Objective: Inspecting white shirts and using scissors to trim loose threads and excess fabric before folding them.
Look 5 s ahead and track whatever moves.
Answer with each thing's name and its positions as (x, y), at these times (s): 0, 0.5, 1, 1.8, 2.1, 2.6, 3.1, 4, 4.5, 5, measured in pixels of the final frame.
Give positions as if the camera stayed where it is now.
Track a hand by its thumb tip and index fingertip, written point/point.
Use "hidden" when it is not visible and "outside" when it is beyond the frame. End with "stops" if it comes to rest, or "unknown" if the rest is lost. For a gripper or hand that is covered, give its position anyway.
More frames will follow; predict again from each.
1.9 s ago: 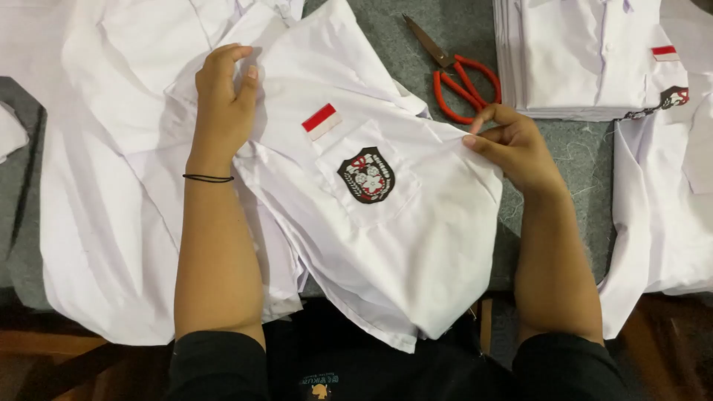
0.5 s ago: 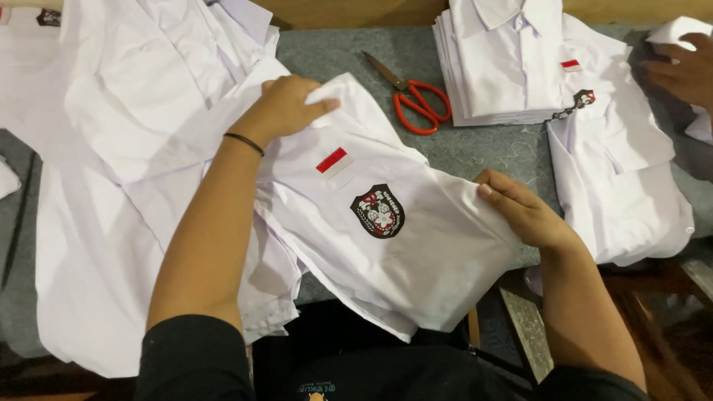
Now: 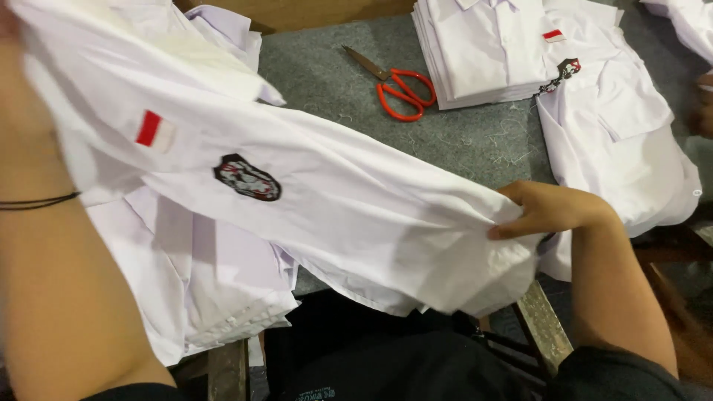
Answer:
white shirt with crest and flag patch: (284, 195) (334, 186) (349, 187) (349, 190) (343, 189) (343, 181) stops
red-handled scissors: (390, 82) (390, 82) (390, 82) (390, 82) (390, 82) (390, 82) (385, 78) (419, 113) (434, 174) (428, 187)
right hand: (493, 235)/(485, 225) (554, 118)/(560, 129) (444, 234)/(461, 197) (457, 228)/(420, 221) (458, 213)/(435, 213) (422, 209)/(421, 207) (397, 98)/(407, 85) (420, 137)/(430, 105) (444, 196)/(446, 161) (440, 206)/(439, 176)

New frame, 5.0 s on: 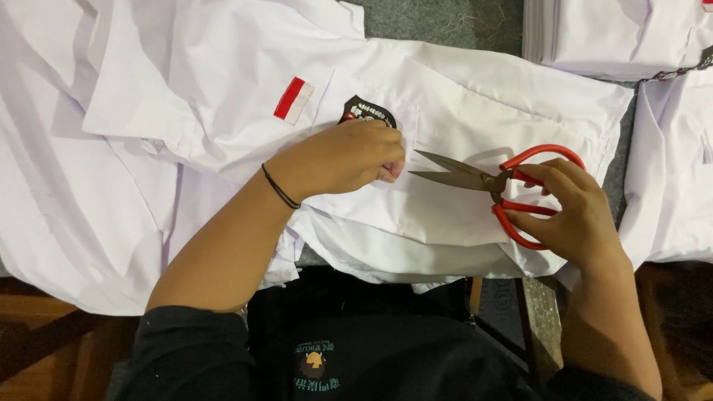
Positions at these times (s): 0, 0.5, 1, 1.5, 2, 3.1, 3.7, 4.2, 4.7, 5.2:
red-handled scissors: (501, 186) (498, 189) (498, 194) (480, 195) (482, 201) (489, 199) (485, 199) (467, 191) (460, 193) (469, 188)
left hand: (388, 171)/(382, 181) (365, 166)/(380, 184) (381, 165)/(377, 177) (387, 164)/(380, 173) (389, 166)/(384, 177) (363, 163)/(370, 175) (374, 159)/(366, 170) (368, 158)/(363, 169) (367, 161)/(364, 174) (367, 145)/(366, 158)
right hand: (502, 209)/(516, 173) (502, 206)/(513, 176) (500, 212)/(509, 183) (486, 210)/(499, 182) (491, 219)/(502, 191) (500, 216)/(512, 191) (493, 215)/(504, 192) (476, 200)/(491, 179) (472, 211)/(483, 185) (483, 210)/(490, 181)

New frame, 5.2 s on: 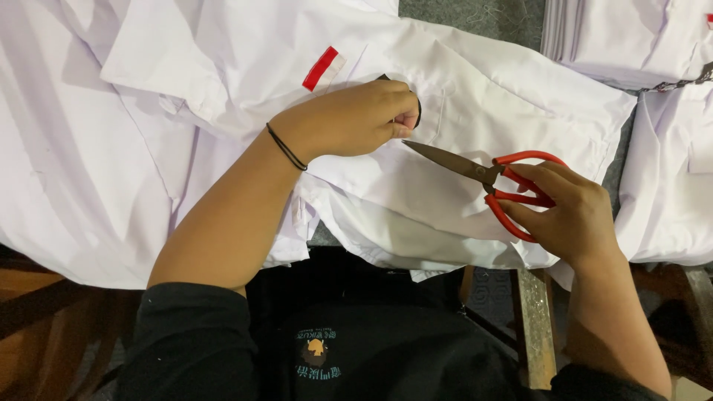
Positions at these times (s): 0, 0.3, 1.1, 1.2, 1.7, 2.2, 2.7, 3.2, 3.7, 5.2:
left hand: (399, 126)/(396, 139) (386, 147)/(399, 142) (396, 155)/(399, 154) (393, 152)/(396, 159) (398, 145)/(395, 151) (399, 142)/(393, 145) (397, 142)/(392, 145) (398, 141)/(392, 144) (395, 145)/(401, 148) (390, 151)/(385, 164)
right hand: (501, 201)/(512, 172) (511, 206)/(521, 173) (507, 201)/(521, 179) (508, 202)/(522, 179) (500, 200)/(514, 176) (496, 190)/(511, 174) (487, 188)/(505, 173) (490, 188)/(505, 175) (493, 197)/(514, 178) (484, 192)/(504, 171)

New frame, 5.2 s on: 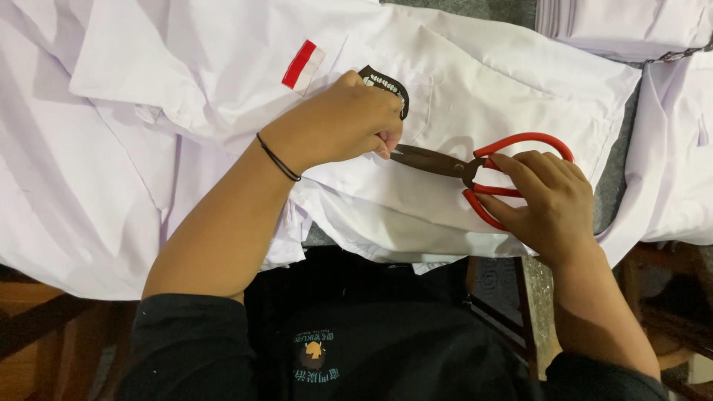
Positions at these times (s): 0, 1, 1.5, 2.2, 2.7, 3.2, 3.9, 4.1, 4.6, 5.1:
red-handled scissors: (475, 172) (479, 177) (466, 169) (501, 163) (492, 168) (487, 172) (495, 178) (497, 184) (490, 186) (506, 178)
left hand: (377, 145)/(373, 160) (388, 151)/(379, 160) (385, 148)/(379, 157) (372, 114)/(362, 122) (351, 127)/(363, 153) (363, 127)/(362, 141) (341, 134)/(357, 136) (352, 133)/(363, 149) (367, 145)/(364, 146) (359, 166)/(371, 158)
right hand: (478, 182)/(497, 159) (479, 190)/(501, 164) (466, 182)/(486, 157) (499, 179)/(519, 150) (490, 187)/(510, 156) (488, 192)/(505, 161) (492, 200)/(509, 166) (498, 208)/(510, 171) (491, 207)/(506, 178) (502, 205)/(518, 174)

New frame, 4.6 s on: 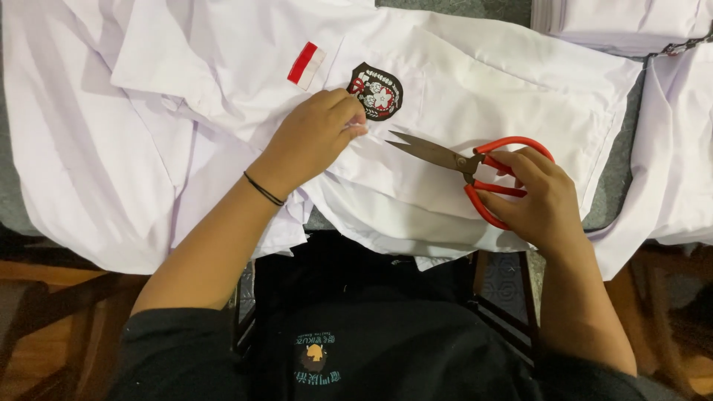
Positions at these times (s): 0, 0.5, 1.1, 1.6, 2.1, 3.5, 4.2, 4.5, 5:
red-handled scissors: (475, 167) (489, 159) (473, 162) (468, 162) (460, 158) (449, 154) (445, 156) (471, 156) (531, 51)
left hand: (359, 129)/(355, 130) (352, 150)/(362, 141) (369, 138)/(359, 137) (360, 139)/(353, 136) (357, 137)/(352, 139) (357, 150)/(352, 129) (358, 150)/(353, 129) (360, 149)/(355, 128) (351, 131)/(352, 136)
right hand: (477, 188)/(489, 159) (486, 186)/(500, 154) (473, 184)/(487, 149) (470, 183)/(484, 151) (469, 179)/(480, 150) (461, 166)/(467, 145) (458, 171)/(464, 147) (474, 168)/(487, 149) (523, 81)/(550, 52)

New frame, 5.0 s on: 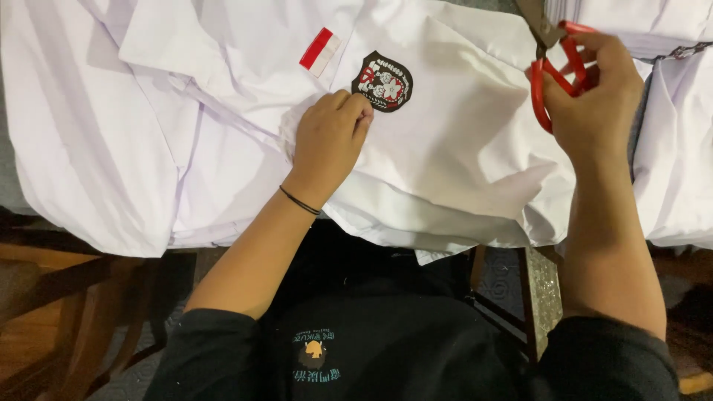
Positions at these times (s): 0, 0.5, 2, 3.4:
red-handled scissors: (549, 42) outside outside outside
left hand: (363, 117)/(364, 123) (442, 149)/(462, 98) outside (185, 65)/(173, 35)
right hand: (540, 73)/(569, 44) outside outside (538, 194)/(527, 186)

